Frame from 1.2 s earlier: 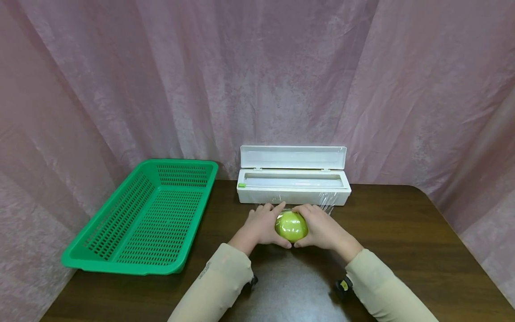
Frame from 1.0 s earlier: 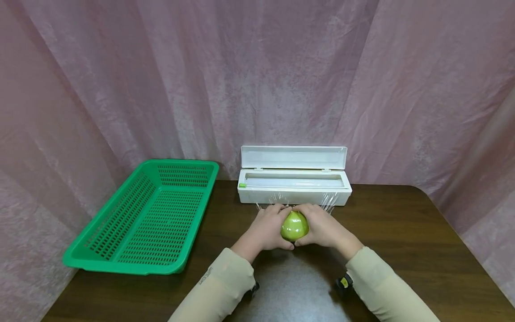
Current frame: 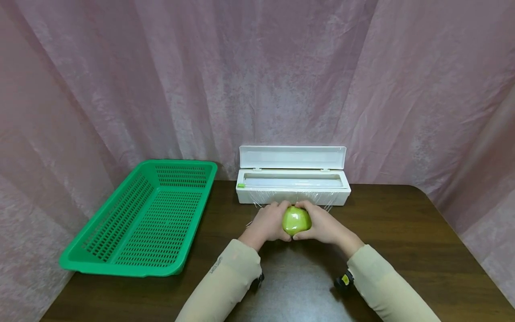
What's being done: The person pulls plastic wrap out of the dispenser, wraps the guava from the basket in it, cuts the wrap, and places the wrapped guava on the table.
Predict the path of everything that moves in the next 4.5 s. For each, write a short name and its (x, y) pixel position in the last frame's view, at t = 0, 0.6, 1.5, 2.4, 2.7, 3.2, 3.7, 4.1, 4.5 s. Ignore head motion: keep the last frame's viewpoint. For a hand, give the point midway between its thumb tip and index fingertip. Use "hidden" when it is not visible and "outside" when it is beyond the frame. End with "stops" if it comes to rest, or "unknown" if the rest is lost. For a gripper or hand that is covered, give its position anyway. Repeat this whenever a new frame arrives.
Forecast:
green guava: (296, 221) (294, 216) (296, 211) (295, 214) (296, 218) (297, 224) (297, 229) (296, 232) (295, 235)
clear plastic wrap sheet: (295, 200) (294, 199) (295, 198) (295, 199) (295, 201) (295, 204) (295, 208) stops
left hand: (289, 221) (289, 216) (288, 211) (287, 215) (288, 219) (288, 224) (289, 231) (288, 234) (289, 237)
right hand: (291, 220) (289, 217) (293, 209) (295, 214) (295, 218) (296, 224) (296, 230) stops

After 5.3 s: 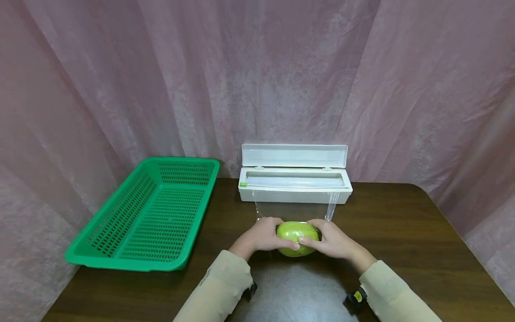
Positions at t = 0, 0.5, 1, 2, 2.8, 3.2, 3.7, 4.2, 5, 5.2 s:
green guava: (297, 239) (299, 233) (297, 228) (294, 223) (277, 219) stops
clear plastic wrap sheet: (295, 211) (296, 208) (297, 206) (295, 207) (269, 212) stops
left hand: (290, 238) (291, 236) (290, 225) (287, 214) (264, 197) (251, 189) (245, 182) stops
right hand: (298, 233) (297, 231) (295, 226) (283, 206) (273, 194) (266, 189) (258, 185) (252, 181) (243, 183) (243, 183)

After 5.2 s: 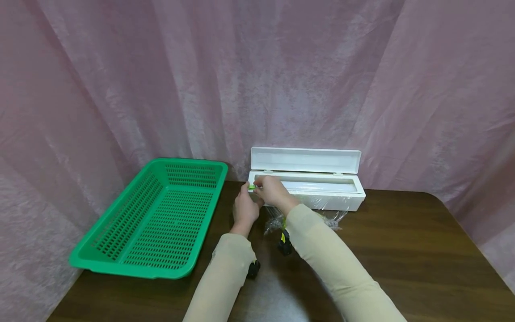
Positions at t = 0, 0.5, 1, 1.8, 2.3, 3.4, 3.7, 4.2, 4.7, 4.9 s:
small green slide cutter: (252, 187) (252, 187) (256, 188) (256, 188) (258, 188) (260, 188) (261, 188) stops
right hand: (251, 187) (253, 188) (257, 187) (255, 188) (257, 189) (260, 189) (260, 189) stops

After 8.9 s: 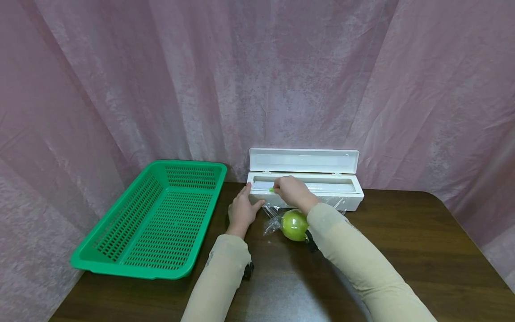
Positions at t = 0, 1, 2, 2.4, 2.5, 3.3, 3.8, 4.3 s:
small green slide cutter: (272, 190) (273, 189) (276, 189) (277, 190) (277, 190) (280, 190) stops
right hand: (271, 191) (272, 191) (275, 192) (276, 191) (276, 192) (279, 192) stops

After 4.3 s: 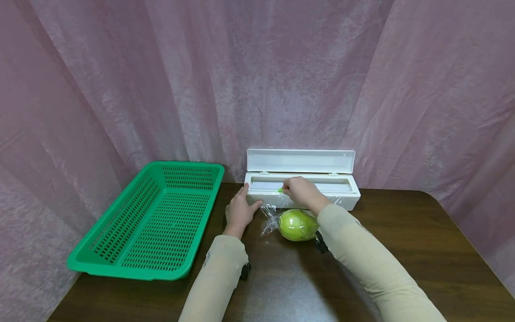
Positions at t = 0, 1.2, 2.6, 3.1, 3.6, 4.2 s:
small green slide cutter: (281, 191) (285, 190) (288, 190) (290, 190) stops
right hand: (280, 192) (283, 192) (287, 191) (288, 191) stops

